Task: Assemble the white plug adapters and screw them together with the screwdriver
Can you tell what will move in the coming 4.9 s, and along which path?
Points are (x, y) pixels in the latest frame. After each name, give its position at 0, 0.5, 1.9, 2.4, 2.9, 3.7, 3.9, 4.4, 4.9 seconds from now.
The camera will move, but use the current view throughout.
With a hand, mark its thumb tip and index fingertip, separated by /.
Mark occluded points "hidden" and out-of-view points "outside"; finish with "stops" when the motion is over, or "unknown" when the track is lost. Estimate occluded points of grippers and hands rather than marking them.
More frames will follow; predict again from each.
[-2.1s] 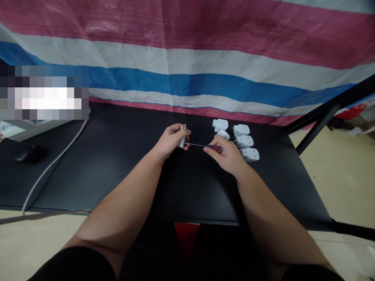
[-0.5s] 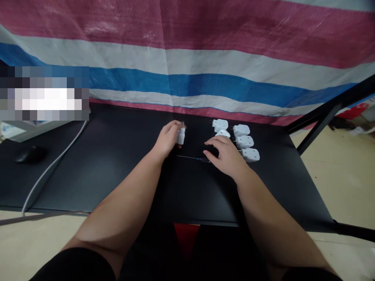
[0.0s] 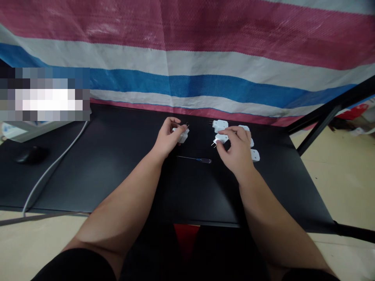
white plug adapter: (182, 134) (179, 127) (163, 123) stops
white plug adapter: (221, 138) (221, 138) (199, 141) (200, 142) (200, 141) (199, 141) (197, 143) stops
left hand: (187, 126)/(180, 123) (183, 129)/(173, 122) (203, 153)/(204, 132) (203, 147)/(200, 134) (204, 151)/(201, 140) (203, 150)/(203, 134) (203, 148)/(201, 134) (203, 147)/(196, 136) (203, 147)/(196, 137)
right hand: (220, 140)/(217, 133) (223, 143)/(219, 137) (207, 150)/(207, 136) (206, 150)/(205, 142) (202, 152)/(204, 135) (208, 147)/(205, 140) (206, 146)/(206, 141) stops

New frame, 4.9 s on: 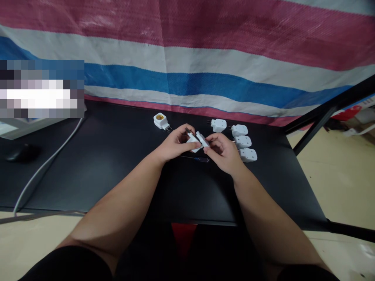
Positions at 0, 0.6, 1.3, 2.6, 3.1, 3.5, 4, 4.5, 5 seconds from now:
white plug adapter: (194, 142) (193, 142) (193, 141) (193, 141) (190, 135) (192, 134) (197, 143) (196, 142) (196, 140)
left hand: (201, 146)/(194, 136) (201, 145)/(193, 134) (201, 145)/(193, 135) (200, 147)/(193, 135) (196, 144)/(188, 131) (197, 145)/(192, 125) (200, 155)/(203, 141) (200, 150)/(200, 140) (198, 144)/(195, 136)

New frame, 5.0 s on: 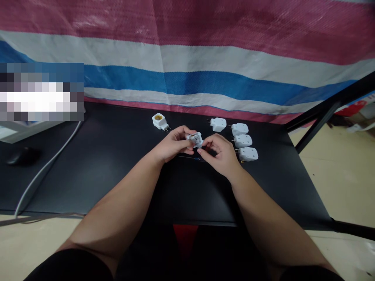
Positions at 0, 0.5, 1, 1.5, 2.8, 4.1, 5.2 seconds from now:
left hand: (198, 144)/(195, 135) (198, 147)/(195, 136) (201, 154)/(198, 140) (196, 143)/(191, 131) (196, 141)/(192, 131) (198, 144)/(198, 135) (202, 150)/(201, 140)
right hand: (200, 150)/(203, 148) (197, 150)/(206, 152) (204, 145)/(204, 148) (215, 158)/(213, 160) (222, 144)/(221, 147) (206, 145)/(205, 144) (202, 144)/(210, 142)

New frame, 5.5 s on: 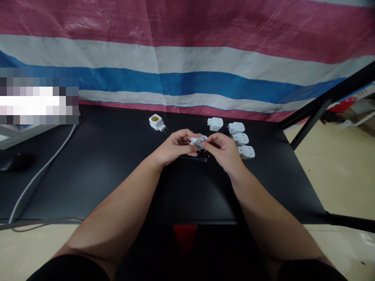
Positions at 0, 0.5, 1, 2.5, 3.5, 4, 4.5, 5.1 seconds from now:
left hand: (199, 150)/(198, 140) (200, 151)/(198, 141) (193, 140)/(193, 132) (197, 144)/(196, 136) (197, 151)/(200, 141) (195, 142)/(192, 133) (197, 147)/(193, 138) (196, 147)/(193, 136)
right hand: (200, 143)/(206, 142) (202, 143)/(208, 143) (214, 153)/(210, 153) (202, 143)/(201, 143) (198, 147)/(207, 144) (197, 148)/(204, 142) (202, 142)/(203, 137) (201, 141)/(204, 138)

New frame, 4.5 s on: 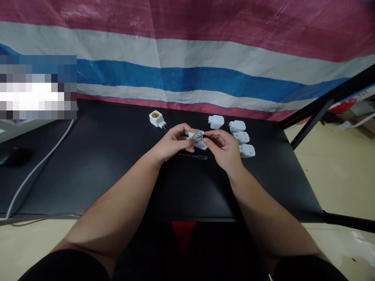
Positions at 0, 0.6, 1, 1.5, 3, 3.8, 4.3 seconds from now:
white plug adapter: (196, 137) (196, 137) (196, 138) (198, 141) (187, 132) (193, 143) (193, 143)
white adapter cover: (202, 145) (202, 145) (202, 145) hidden (209, 134) (194, 142) (194, 142)
left hand: (198, 145)/(194, 135) (197, 145)/(194, 134) (196, 145)/(193, 135) (193, 147)/(193, 136) (194, 140)/(188, 128) (197, 152)/(196, 141) (197, 152)/(196, 139)
right hand: (203, 139)/(203, 135) (202, 139)/(205, 135) (201, 139)/(205, 138) (201, 142)/(202, 137) (212, 141)/(209, 135) (200, 148)/(195, 144) (199, 149)/(197, 148)

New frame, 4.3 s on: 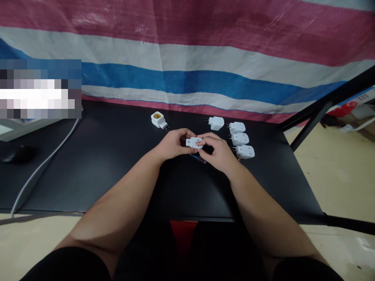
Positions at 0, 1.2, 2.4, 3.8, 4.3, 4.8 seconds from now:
small screwdriver: (193, 156) (211, 134) (207, 140) (204, 141) stops
white plug adapter: (193, 144) (175, 132) (180, 133) stops
left hand: (198, 153)/(196, 140) (179, 126)/(180, 123) (190, 131)/(186, 129) (189, 135)/(186, 132) stops
right hand: (199, 149)/(197, 148) (215, 137)/(215, 134) (212, 134)/(212, 143) (204, 142)/(207, 142) (206, 140)/(208, 143) (207, 137)/(210, 148)

